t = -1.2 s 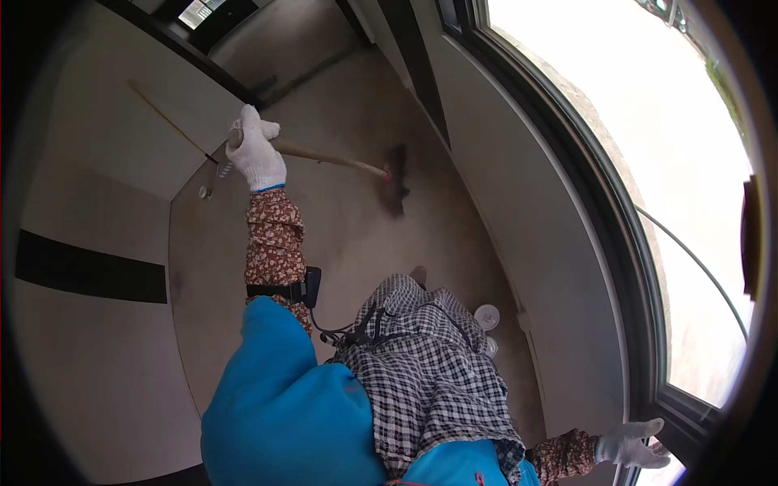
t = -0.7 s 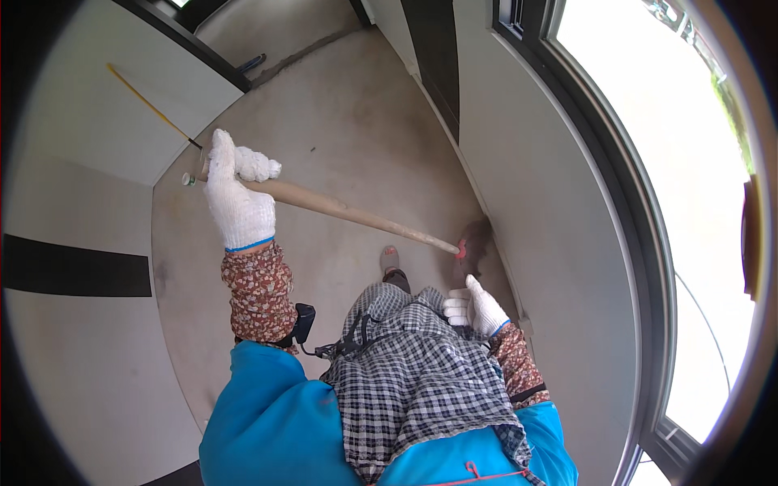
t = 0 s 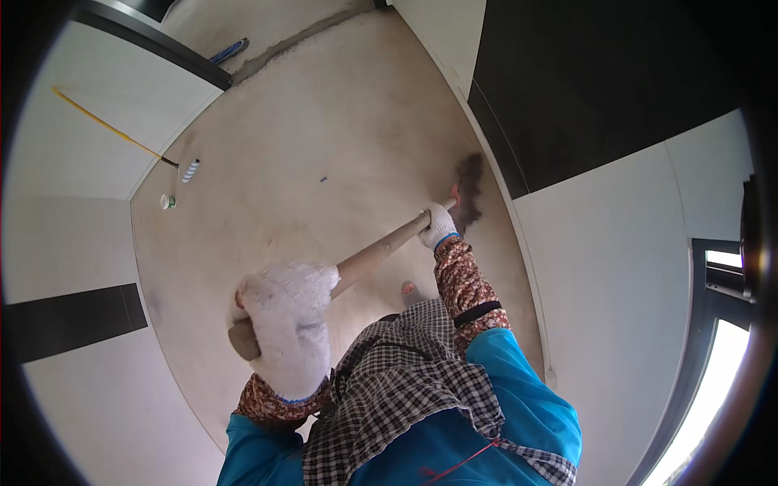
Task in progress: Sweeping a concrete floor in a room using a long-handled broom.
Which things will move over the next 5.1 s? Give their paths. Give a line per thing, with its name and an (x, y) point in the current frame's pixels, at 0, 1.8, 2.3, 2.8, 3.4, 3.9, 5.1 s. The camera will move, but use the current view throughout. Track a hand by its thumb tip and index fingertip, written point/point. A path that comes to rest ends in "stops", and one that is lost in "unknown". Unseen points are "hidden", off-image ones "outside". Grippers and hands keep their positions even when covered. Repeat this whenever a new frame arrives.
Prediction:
wooden-handled broom: (413, 227) (377, 81) (362, 84) (312, 29) outside outside outside
left hand: (252, 268)/(289, 301) outside/(187, 14) outside/(259, 13) outside outside outside outside
right hand: (430, 213)/(431, 214) (386, 122)/(379, 128) (382, 141)/(388, 141) (338, 88)/(344, 87) (328, 37)/(324, 41) (340, 36)/(342, 38) (343, 7)/(345, 9)

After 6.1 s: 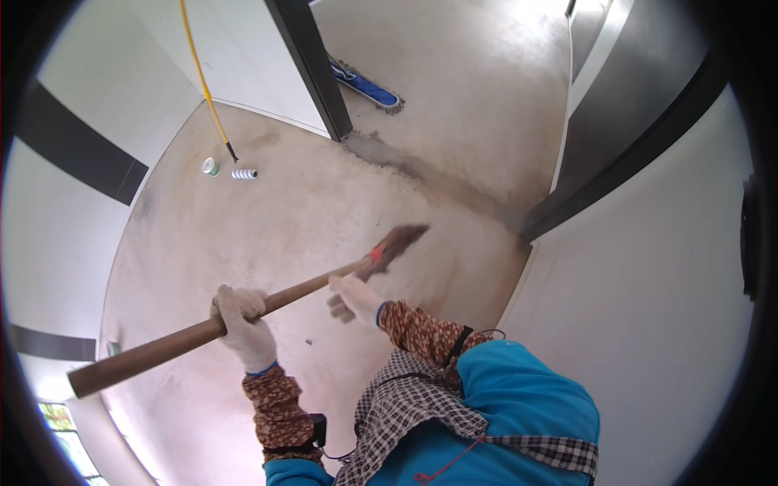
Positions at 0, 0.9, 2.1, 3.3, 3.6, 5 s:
wooden-handled broom: (314, 284) (329, 391) (296, 461) (251, 413) (262, 393) (212, 424)
left hand: (226, 287)/(243, 312) (355, 371)/(349, 372) (325, 438)/(320, 439) (301, 389)/(294, 386) (270, 399)/(266, 394) (248, 418)/(246, 420)
right hand: (333, 279)/(332, 289) (345, 371)/(341, 369) (293, 476)/(285, 477) (221, 479)/(218, 480) unknown

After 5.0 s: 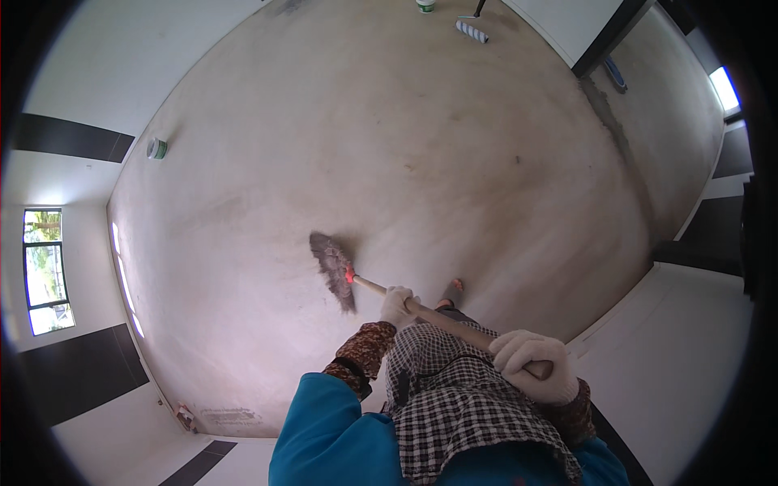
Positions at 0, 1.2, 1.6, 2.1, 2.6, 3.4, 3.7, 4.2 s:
wooden-handled broom: (413, 307) (427, 252) (461, 228) (362, 202) (437, 173) (534, 157) (389, 79) (510, 70)
left hand: (419, 302)/(412, 305) (458, 268)/(453, 263) (486, 239)/(480, 239) (389, 224)/(380, 224) (461, 197)/(454, 199) (545, 161)/(538, 156) (386, 122)/(379, 120) (508, 133)/(509, 128)
right hand: (508, 372)/(517, 376) (500, 376)/(506, 397) (578, 429)/(580, 452) (415, 265)/(418, 275) (600, 419)/(578, 425) unknown

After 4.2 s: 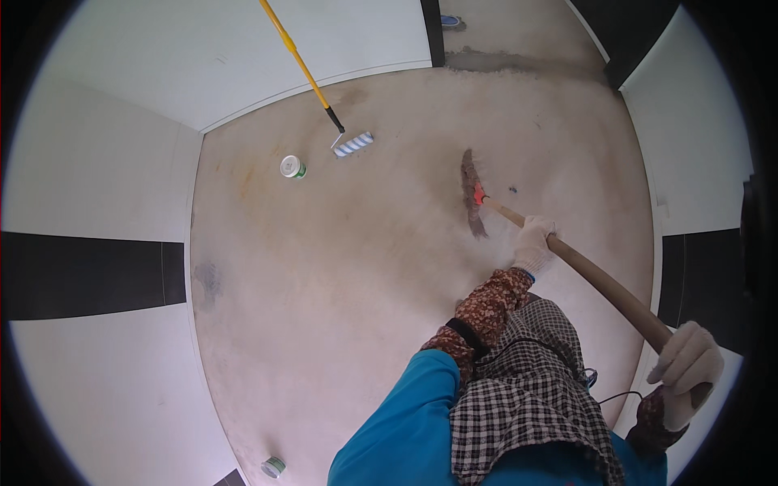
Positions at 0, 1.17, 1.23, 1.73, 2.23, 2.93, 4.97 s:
wooden-handled broom: (551, 241) (569, 132) (544, 134) (411, 156) (496, 55) (449, 30) (284, 67)
paint roller with yellow pole: (292, 46) (292, 46) (292, 46) (292, 46) (292, 46) (292, 46) (175, 81)
left hand: (551, 243)/(548, 238) (569, 150)/(565, 148) (533, 162)/(529, 159) (417, 196)/(411, 197) (543, 72)/(539, 61) outside (183, 82)/(176, 93)
right hand: (663, 377)/(671, 397) (713, 180)/(714, 170) (680, 153)/(684, 153) (499, 114)/(501, 107) (649, 41)/(655, 45) outside outside

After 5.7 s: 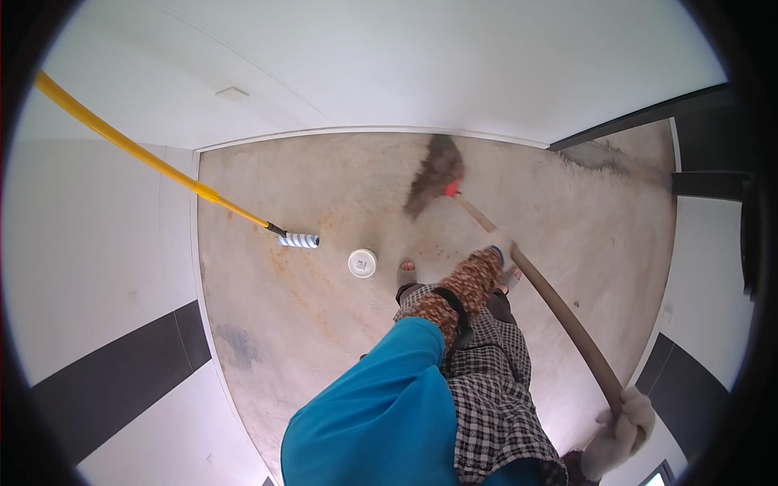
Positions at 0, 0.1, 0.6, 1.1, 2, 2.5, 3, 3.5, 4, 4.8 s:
wooden-handled broom: (517, 255) (557, 278) (554, 268) (574, 314) (560, 320) (650, 325) (626, 299) (683, 279) (701, 340) (609, 352)
left hand: (503, 233)/(501, 239) (542, 254)/(542, 259) (512, 239)/(514, 245) (544, 279)/(544, 288) (520, 282)/(522, 292) (614, 291)/(611, 299) (565, 254)/(563, 262) (642, 243)/(639, 252) (676, 366)/(683, 361) (667, 341)/(669, 343)
right hand: (628, 424)/(628, 422) (651, 443)/(653, 442) (635, 379)/(636, 384) (645, 443)/(644, 448) (633, 426)/(635, 427) (672, 428)/(666, 439) (680, 373)/(682, 375) (716, 364)/(713, 375) (695, 406)/(693, 409) (571, 344)/(571, 341)

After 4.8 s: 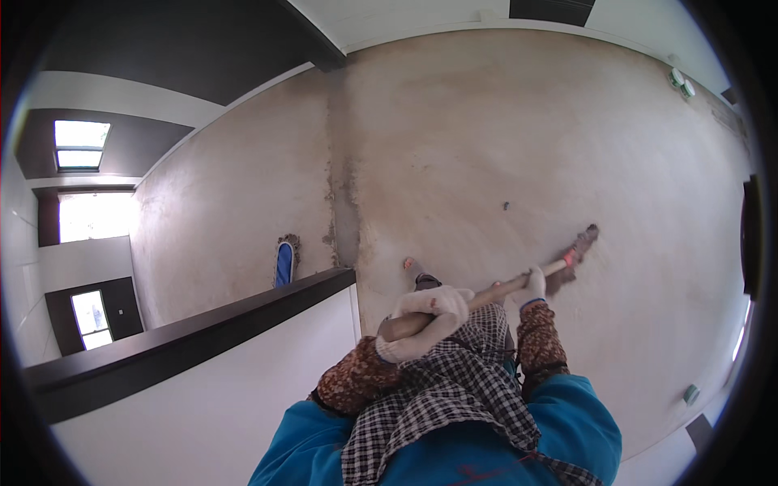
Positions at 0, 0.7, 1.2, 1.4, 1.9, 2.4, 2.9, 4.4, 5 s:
wooden-handled broom: (513, 284) (291, 239) (293, 244) (252, 233) (288, 246) (309, 207) (489, 185) (393, 156) (222, 170)
left hand: (450, 323)/(450, 330) (200, 344)/(200, 362) (229, 295)/(229, 315) (220, 306)/(212, 322) (212, 303)/(211, 322) (189, 321)/(201, 331) (452, 205)/(442, 210) (270, 183)/(268, 198) (130, 207)/(137, 227)
right hand: (527, 265)/(522, 268) (315, 226)/(317, 232) (320, 238)/(321, 241) (267, 233)/(269, 236) (319, 239)/(320, 243) (336, 207)/(337, 211) (487, 193)/(485, 198) (425, 169)/(424, 175) (253, 188)/(256, 191)

